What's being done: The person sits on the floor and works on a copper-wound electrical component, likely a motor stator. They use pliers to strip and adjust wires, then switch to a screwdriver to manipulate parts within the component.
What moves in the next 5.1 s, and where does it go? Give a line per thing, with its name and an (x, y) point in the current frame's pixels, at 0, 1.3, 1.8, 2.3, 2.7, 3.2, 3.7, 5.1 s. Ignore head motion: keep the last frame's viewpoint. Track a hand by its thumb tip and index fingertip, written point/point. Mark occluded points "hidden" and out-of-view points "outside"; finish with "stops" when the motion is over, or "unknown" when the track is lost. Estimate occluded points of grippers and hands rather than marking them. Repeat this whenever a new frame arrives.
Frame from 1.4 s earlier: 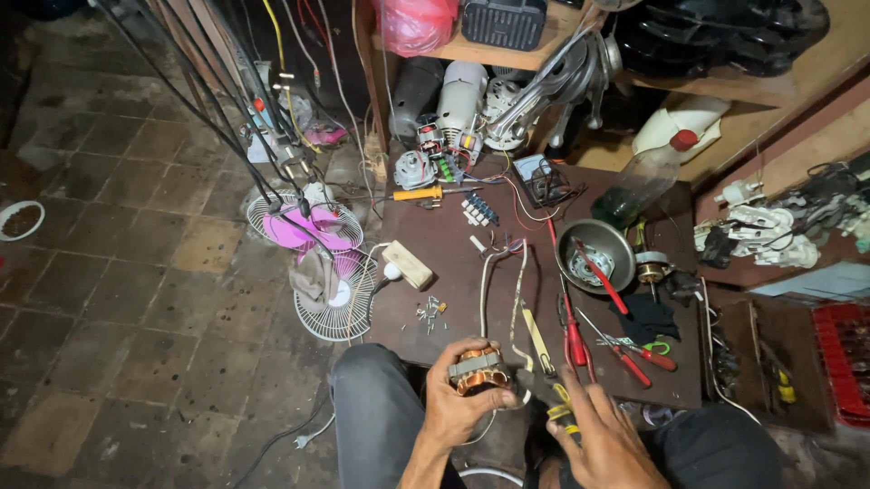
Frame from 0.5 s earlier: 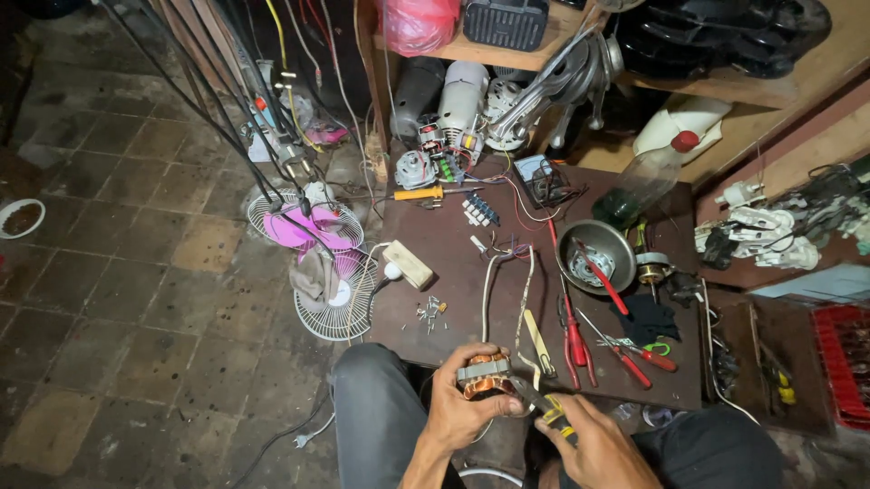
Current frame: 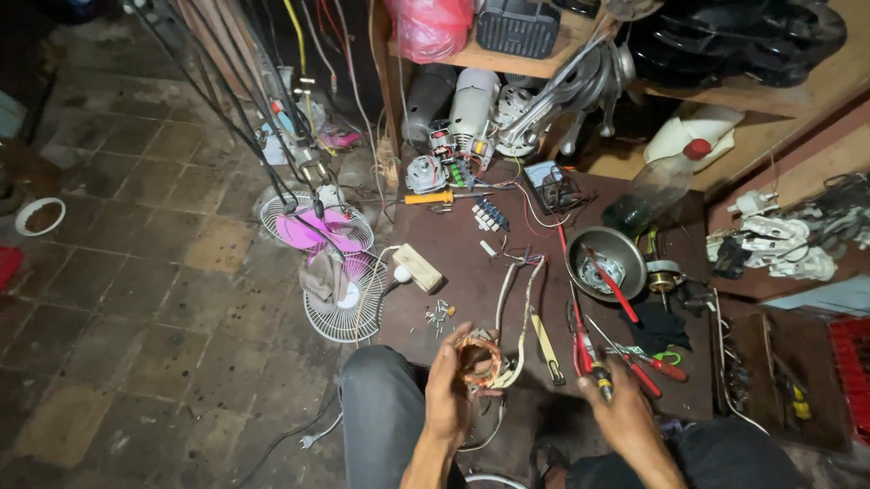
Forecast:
copper-wound motor stator with leads: (478, 361) (466, 368) (459, 365) (474, 346) (468, 342) (456, 366) (479, 350) (471, 360)
yellow and black pliers: (598, 374) (618, 347) (619, 347) (612, 350) stops
green-handled long-nose pliers: (651, 243) (651, 243) (651, 243) (651, 243) (651, 243) (659, 249) (731, 242) (567, 386)
left hand: (453, 345)/(473, 325) (439, 363)/(465, 350) (434, 353)/(455, 347) (451, 329)/(482, 328) (446, 322)/(471, 317) (435, 350)/(456, 339) (448, 334)/(474, 321) (509, 372)/(480, 335)
right hand: (583, 380)/(609, 358) (619, 364)/(633, 350) (643, 363)/(643, 351) (678, 248)/(682, 246) (652, 224)/(676, 227) (648, 223)/(648, 227) (734, 232)/(726, 235) (575, 428)/(564, 351)

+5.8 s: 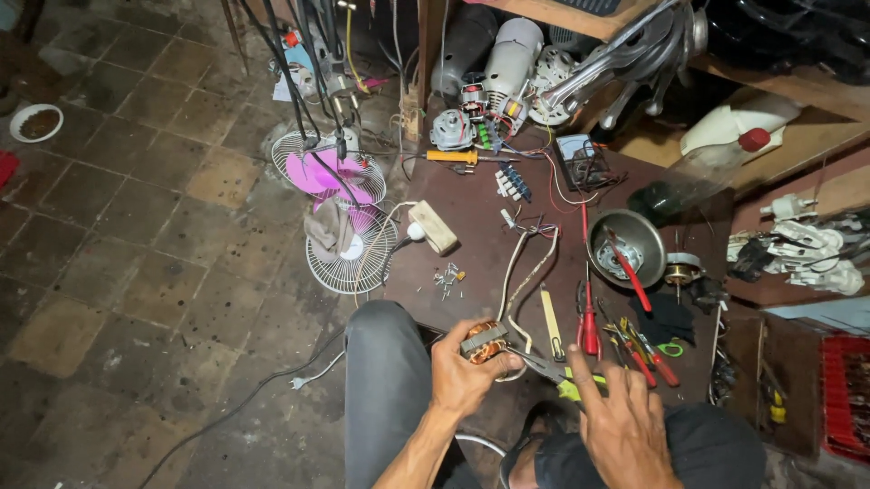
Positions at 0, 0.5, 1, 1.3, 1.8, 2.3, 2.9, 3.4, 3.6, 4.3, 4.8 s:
copper-wound motor stator with leads: (484, 342) (490, 344) (495, 346) (490, 349) (492, 353) (493, 346) (490, 341) (490, 346) (491, 346) (513, 357) (509, 354)
green-handled long-nose pliers: (564, 380) (568, 381) (574, 383) (565, 390) (562, 387) (564, 383) (550, 393) (552, 397) (552, 395) (564, 366) (558, 371)
left hand: (525, 359)/(496, 322) (529, 361)/(505, 326) (510, 353)/(510, 329) (501, 355)/(506, 329) (496, 347)/(504, 327) (505, 345)/(501, 321) (523, 358)/(501, 319) (527, 368)/(507, 328) (526, 366)/(505, 326) (542, 380)/(526, 333) (523, 358)/(523, 332)
right hand: (585, 416)/(570, 350) (589, 418)/(576, 347) (590, 422)/(583, 349) (579, 419)/(568, 358) (570, 410)/(566, 351) (589, 413)/(585, 349) (543, 405)/(544, 390) (544, 411)/(533, 410) (544, 410)/(531, 403) (540, 365)/(554, 337) (535, 372)/(540, 350)

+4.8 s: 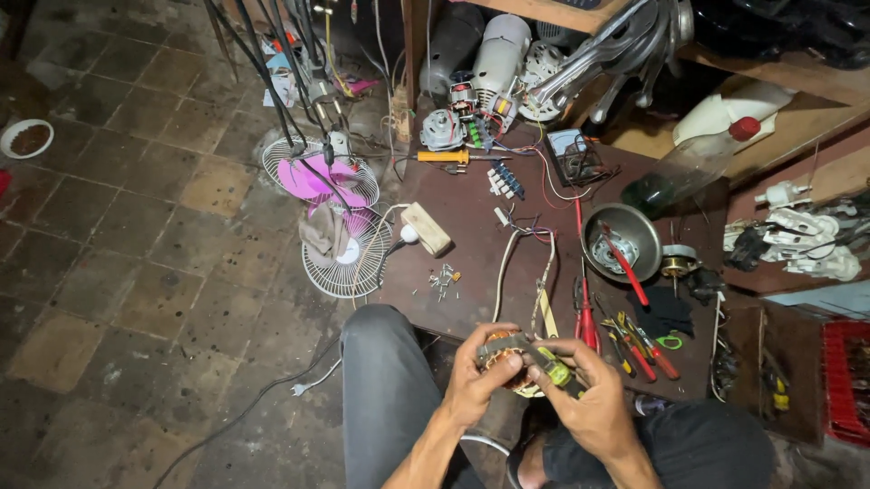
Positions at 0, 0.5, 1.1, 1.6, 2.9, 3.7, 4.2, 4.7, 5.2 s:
copper-wound motor stator with leads: (504, 355) (491, 358) (484, 346) (490, 354) (491, 358) (495, 362) (496, 364) (499, 366) (496, 358)
green-handled long-nose pliers: (555, 369) (590, 322) (591, 315) (575, 357) (566, 360) (569, 361) stops
left hand: (519, 358)/(518, 331) (495, 333)/(499, 329) (492, 325)/(489, 315) (501, 334)/(499, 331) (508, 342)/(503, 331) (513, 347)/(508, 340) (516, 353)/(512, 341) (515, 357)/(516, 347) (516, 344)/(508, 336)
right hand: (531, 371)/(536, 349) (577, 328)/(585, 327) (581, 325)/(587, 310) (604, 385)/(573, 324) (594, 381)/(561, 323) (603, 376)/(561, 331) (618, 378)/(564, 332) (608, 377)/(556, 333) (618, 374)/(567, 326)

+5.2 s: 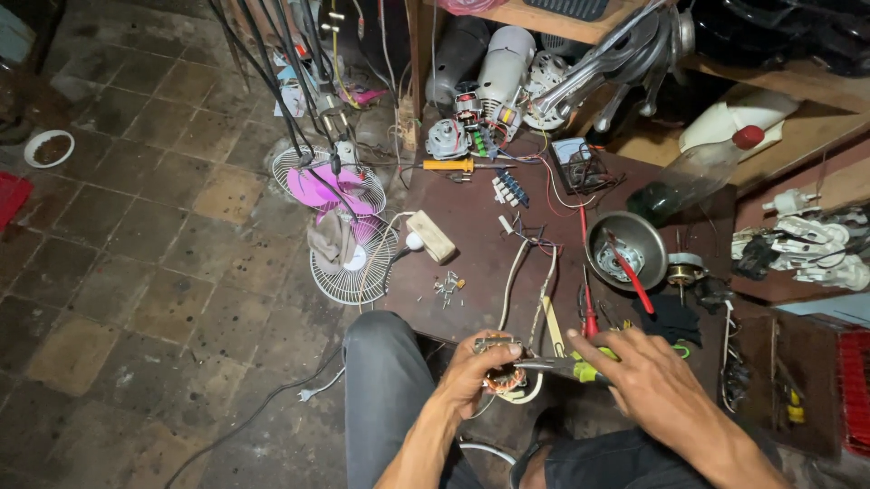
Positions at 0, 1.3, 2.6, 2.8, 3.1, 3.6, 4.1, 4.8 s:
copper-wound motor stator with leads: (500, 365) (488, 339) (492, 346) (492, 345) (494, 347) (510, 331) (543, 343) (552, 351)
green-handled long-nose pliers: (579, 368) (642, 330) stops
left hand: (520, 352)/(513, 344) (516, 358)/(489, 315) (515, 371)/(511, 335) (513, 373)/(508, 330) (518, 378)/(505, 327) (479, 325)/(500, 306) (506, 333)/(516, 325) (535, 343)/(543, 312)
right hand: (624, 383)/(572, 334) (606, 333)/(618, 324) (563, 311)/(559, 308) (564, 307)/(562, 300) (569, 300)/(569, 297) (574, 330)/(584, 313) (562, 357)/(581, 318) (610, 351)/(607, 340)

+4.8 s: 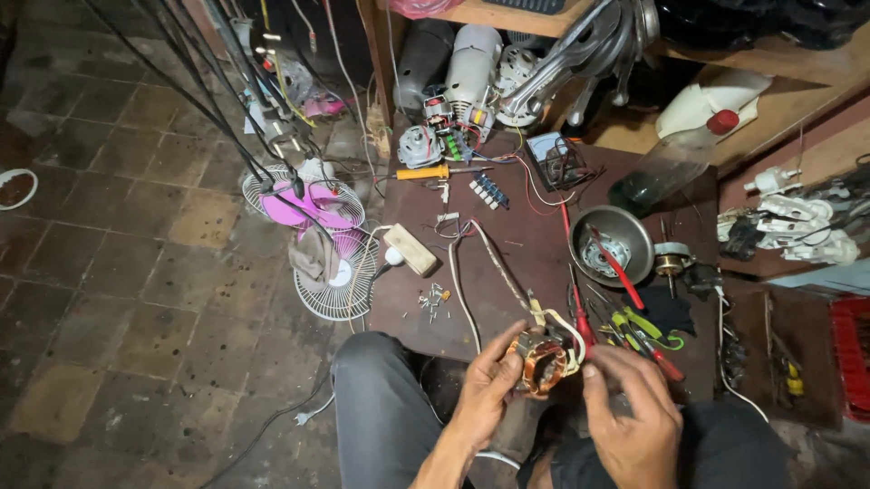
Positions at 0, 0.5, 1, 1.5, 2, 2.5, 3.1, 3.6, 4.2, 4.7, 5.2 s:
copper-wound motor stator with leads: (538, 364) (532, 377) (526, 382) (528, 381) (533, 384) (528, 381) (528, 379) (546, 362) stops
left hand: (520, 359)/(526, 323) (519, 360)/(534, 338) (523, 360)/(537, 358) (526, 363)/(539, 373) (531, 369)/(540, 370) (528, 367)/(538, 376) (527, 365)/(533, 344) (538, 383)/(534, 332) (540, 385)/(533, 331) (544, 394)/(535, 333) (554, 391)/(541, 339)
right hand: (595, 364)/(592, 352) (552, 374)/(546, 360) (546, 370)/(556, 382) (546, 371)/(553, 378) (554, 381)/(559, 379) (542, 370)/(546, 374) (549, 363)/(546, 368) (548, 379)/(567, 369) (555, 385)/(554, 376) (567, 384)/(573, 369) (557, 391)/(559, 387)

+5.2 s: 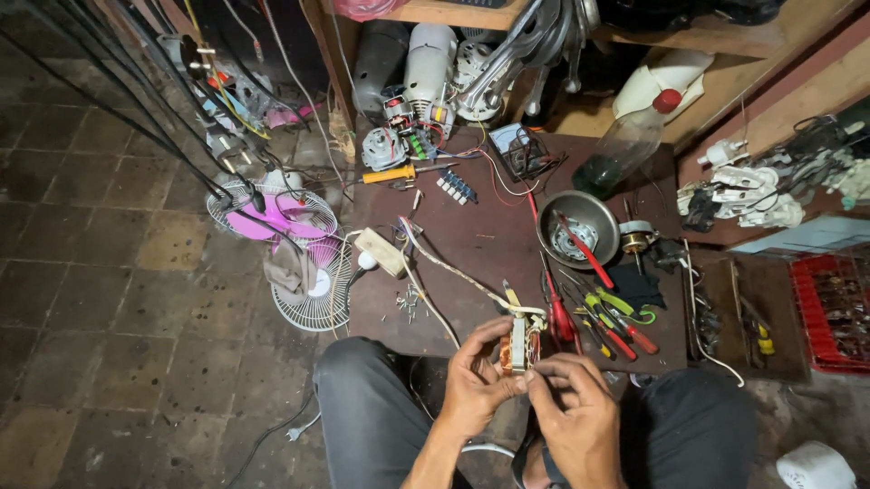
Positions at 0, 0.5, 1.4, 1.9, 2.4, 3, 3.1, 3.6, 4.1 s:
copper-wound motor stator with leads: (519, 348) (518, 346) (513, 353) (515, 357) (491, 347) stops
left hand: (527, 377)/(511, 327) (517, 376)/(508, 322) (512, 374)/(506, 331) (502, 356)/(508, 333) (458, 331)/(480, 318) (447, 320)/(485, 309) stops
right hand: (531, 376)/(533, 372) (527, 385)/(518, 371) (525, 381)/(522, 369) (527, 383)/(523, 370) (609, 344)/(604, 336) (636, 338)/(632, 327) (633, 341)/(633, 325) (626, 355)/(629, 341) (572, 352)/(581, 351)

